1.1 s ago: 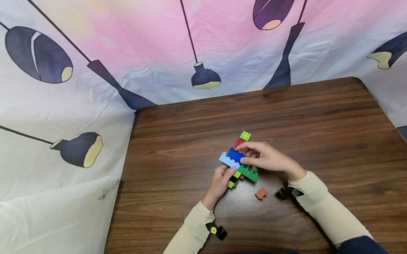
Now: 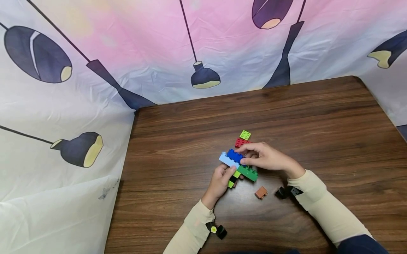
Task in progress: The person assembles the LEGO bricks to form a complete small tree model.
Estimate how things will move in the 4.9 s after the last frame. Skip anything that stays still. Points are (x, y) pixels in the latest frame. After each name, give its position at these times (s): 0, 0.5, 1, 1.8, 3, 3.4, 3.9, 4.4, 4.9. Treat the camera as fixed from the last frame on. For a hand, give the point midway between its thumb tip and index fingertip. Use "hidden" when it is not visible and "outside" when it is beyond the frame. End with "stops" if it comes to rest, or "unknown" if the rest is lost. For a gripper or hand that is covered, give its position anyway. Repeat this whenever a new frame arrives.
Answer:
right hand: (234, 158) (233, 159) (232, 159) (231, 160) (231, 160) (230, 159) (245, 160) (256, 196) (254, 195)

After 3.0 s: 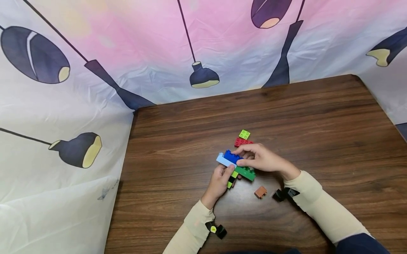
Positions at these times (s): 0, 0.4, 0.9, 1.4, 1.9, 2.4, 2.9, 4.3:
orange LEGO brick: (261, 191) (261, 191) (261, 191) (261, 191) (260, 194) (259, 191) (264, 171) (244, 155)
right hand: (230, 160) (229, 159) (244, 160) (256, 195) (254, 195) (252, 192) (257, 178) (237, 155)

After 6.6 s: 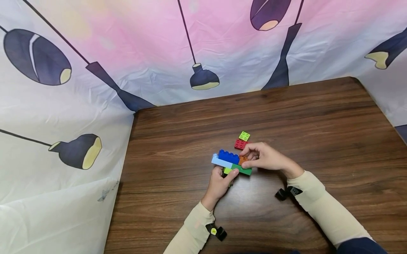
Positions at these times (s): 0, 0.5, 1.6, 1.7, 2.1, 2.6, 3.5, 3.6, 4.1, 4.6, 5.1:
red LEGO brick: (241, 145) (241, 145) (241, 145) (241, 145) (241, 145) (241, 145) (244, 147) (246, 151) (248, 156) (247, 152) (242, 154)
right hand: (237, 163) (237, 163) (237, 164) (236, 165) (235, 164) (236, 163) (242, 152) (244, 156) (243, 158) (242, 148) (237, 152)

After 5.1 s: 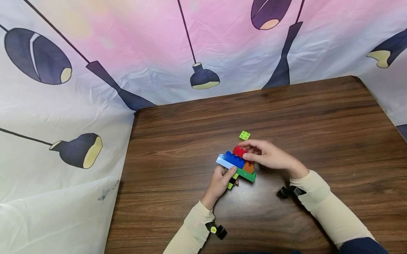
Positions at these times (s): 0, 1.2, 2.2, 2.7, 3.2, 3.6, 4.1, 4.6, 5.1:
right hand: (237, 152) (234, 158) (234, 160) (234, 160) (234, 160) (233, 160) (232, 162) (238, 136) (238, 145)

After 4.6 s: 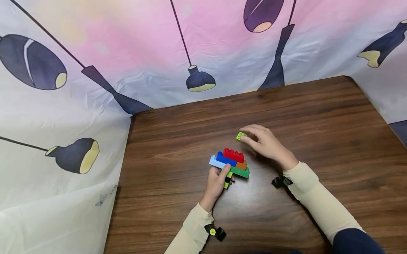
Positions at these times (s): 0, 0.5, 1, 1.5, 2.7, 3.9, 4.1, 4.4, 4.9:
lime green square LEGO brick: (242, 136) (242, 141) (245, 150) (238, 149) stops
right hand: (235, 137) (235, 146) (237, 153) (232, 149) (231, 152) stops

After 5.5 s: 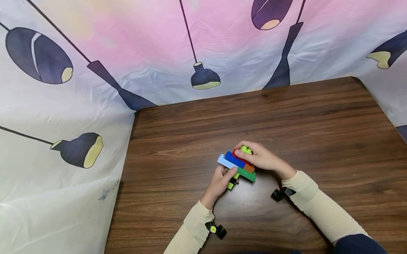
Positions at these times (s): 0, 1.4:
LEGO tree base with striped trunk and light blue and green branches: (237, 172) (240, 165)
orange LEGO brick: (249, 169) (251, 156)
red LEGO brick: (242, 157) (240, 147)
lime green square LEGO brick: (246, 150) (242, 141)
right hand: (231, 153) (236, 143)

